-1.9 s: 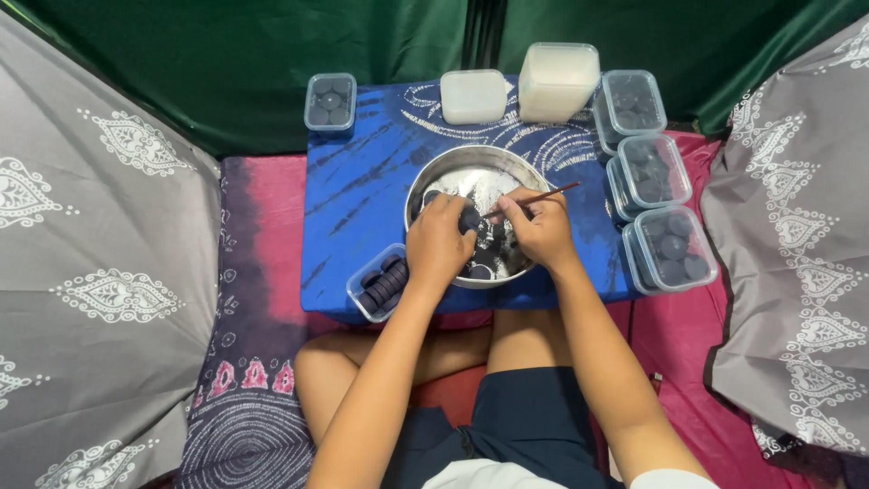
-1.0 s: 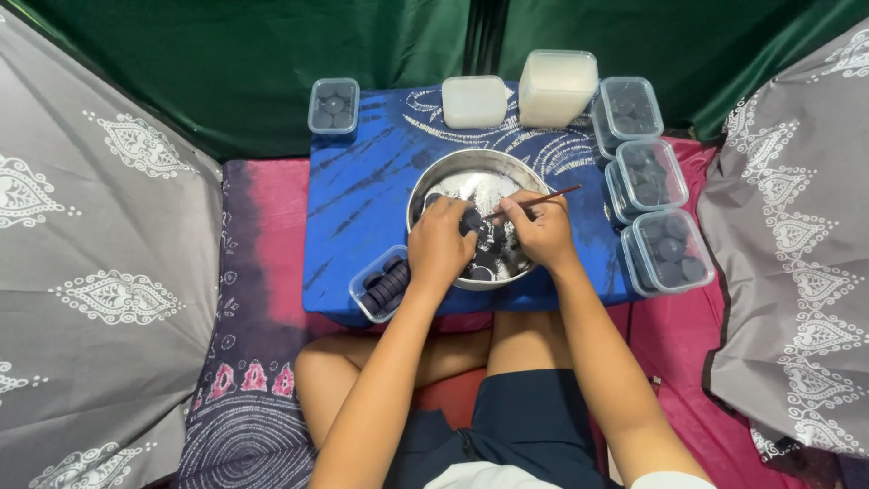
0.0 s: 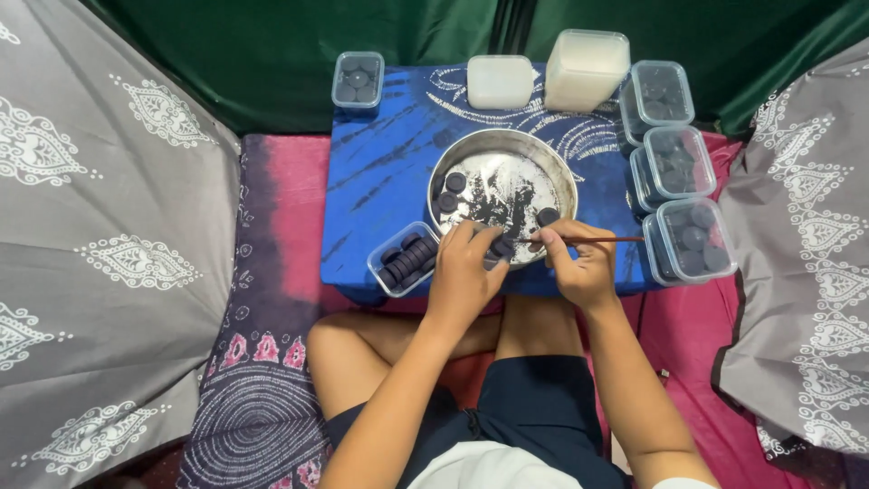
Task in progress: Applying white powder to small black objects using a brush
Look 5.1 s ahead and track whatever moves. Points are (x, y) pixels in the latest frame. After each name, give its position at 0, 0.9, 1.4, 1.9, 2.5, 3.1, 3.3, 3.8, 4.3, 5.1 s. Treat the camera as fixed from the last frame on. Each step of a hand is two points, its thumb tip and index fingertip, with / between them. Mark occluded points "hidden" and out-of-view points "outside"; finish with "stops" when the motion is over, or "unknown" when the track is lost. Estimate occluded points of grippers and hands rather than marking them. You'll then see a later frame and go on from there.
thin red-brown paintbrush: (581, 240) (578, 231) (583, 228) (580, 222) (581, 202) (562, 171) stops
small black disc: (501, 246) (496, 236) (498, 234) (500, 228) (502, 215) (491, 187) stops
left hand: (500, 261)/(501, 232) (495, 254)/(496, 222) (496, 252)/(499, 222) (497, 245)/(501, 215) (500, 233)/(502, 201) (488, 203)/(494, 176) (488, 202)/(494, 175) (493, 205)/(495, 176) stops
right hand: (542, 227)/(535, 244) (538, 217)/(526, 231) (545, 214)/(529, 229) (547, 210)/(533, 226) (546, 188)/(534, 206) (539, 163)/(528, 179) (539, 160)/(528, 176) (537, 160)/(528, 178) (538, 162)/(528, 178) (532, 165)/(525, 181)

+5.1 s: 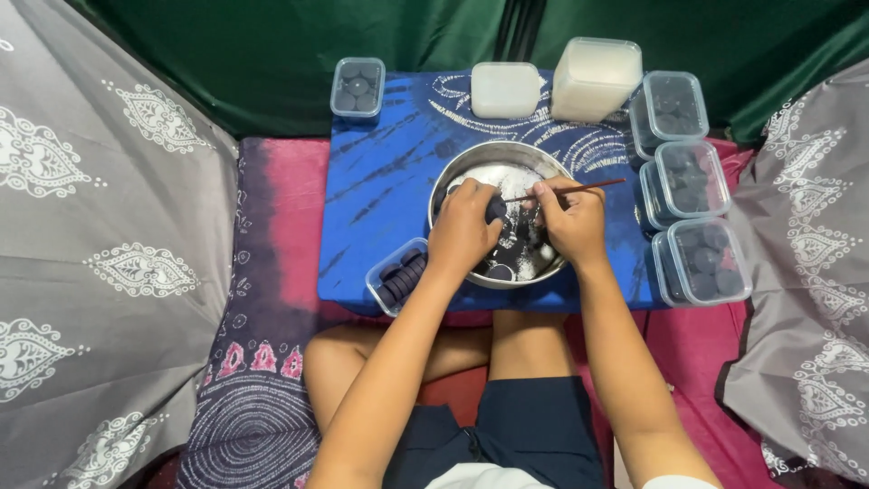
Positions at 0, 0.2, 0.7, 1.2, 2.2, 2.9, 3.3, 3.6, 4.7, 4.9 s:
thin red-brown paintbrush: (563, 190) (564, 191) (564, 193) (547, 195) (559, 189) (538, 195) (558, 191) stops
right hand: (538, 181)/(531, 198) (535, 183)/(528, 198) (537, 182)/(529, 198) (524, 192)/(523, 200) (535, 183)/(528, 198) (518, 196)/(515, 201) (534, 185)/(528, 198) stops

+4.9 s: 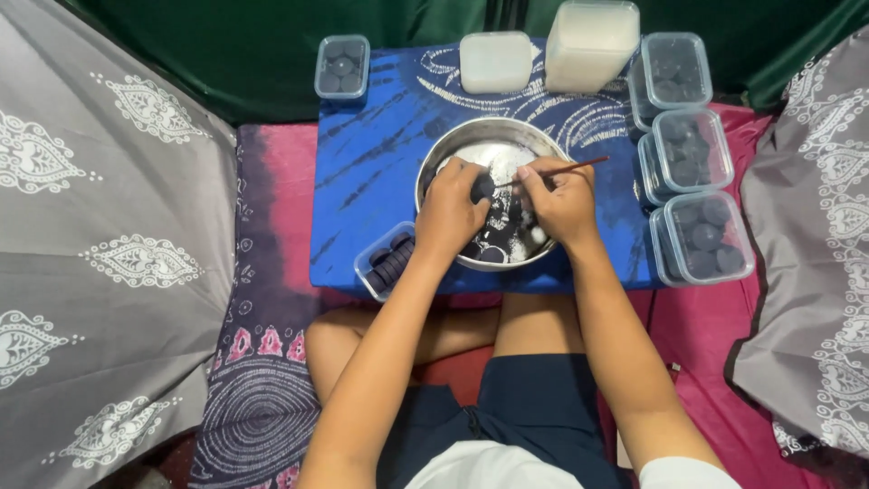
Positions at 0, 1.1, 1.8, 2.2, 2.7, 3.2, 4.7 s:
left hand: (483, 204)/(484, 174) (483, 206)/(485, 177) (482, 197)/(480, 161) (480, 193)/(480, 153) (481, 204)/(482, 168) (479, 204)/(481, 177) (476, 204)/(479, 179)
right hand: (518, 167)/(513, 185) (522, 168)/(514, 183) (542, 155)/(529, 168) (538, 157)/(527, 170) (538, 158)/(526, 172) (539, 157)/(526, 168) (531, 162)/(524, 177)

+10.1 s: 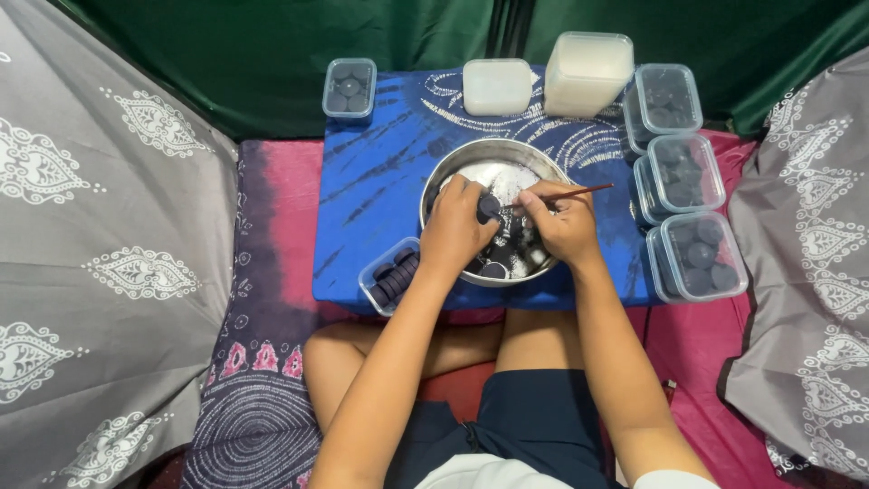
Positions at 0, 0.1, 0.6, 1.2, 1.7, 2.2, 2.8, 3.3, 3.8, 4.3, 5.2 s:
thin red-brown paintbrush: (557, 196) (552, 195) (553, 196) (577, 190) (578, 192) (592, 184) (596, 183) (595, 184) (591, 187) (561, 195) (558, 197)
small black disc: (487, 206) (487, 206) (487, 206) (483, 198) (491, 216) (496, 222) (498, 212) (500, 205) (487, 193) (480, 198) (480, 200)
left hand: (491, 226)/(483, 196) (490, 226)/(483, 197) (489, 227)/(481, 199) (485, 219)/(483, 192) (483, 231)/(491, 214) (484, 221)/(489, 215) (484, 200)/(487, 198) (488, 213)/(493, 202) (474, 207)/(481, 189) (483, 215)/(485, 187) (483, 218)/(481, 191)
right hand: (518, 187)/(514, 206) (518, 182)/(511, 199) (515, 187)/(514, 202) (556, 173)/(541, 182) (552, 173)/(540, 181) (573, 168)/(555, 173) (581, 167)/(565, 171) (579, 167)/(562, 172) (570, 170)/(554, 178) (538, 182)/(526, 189) (530, 186)/(520, 196)

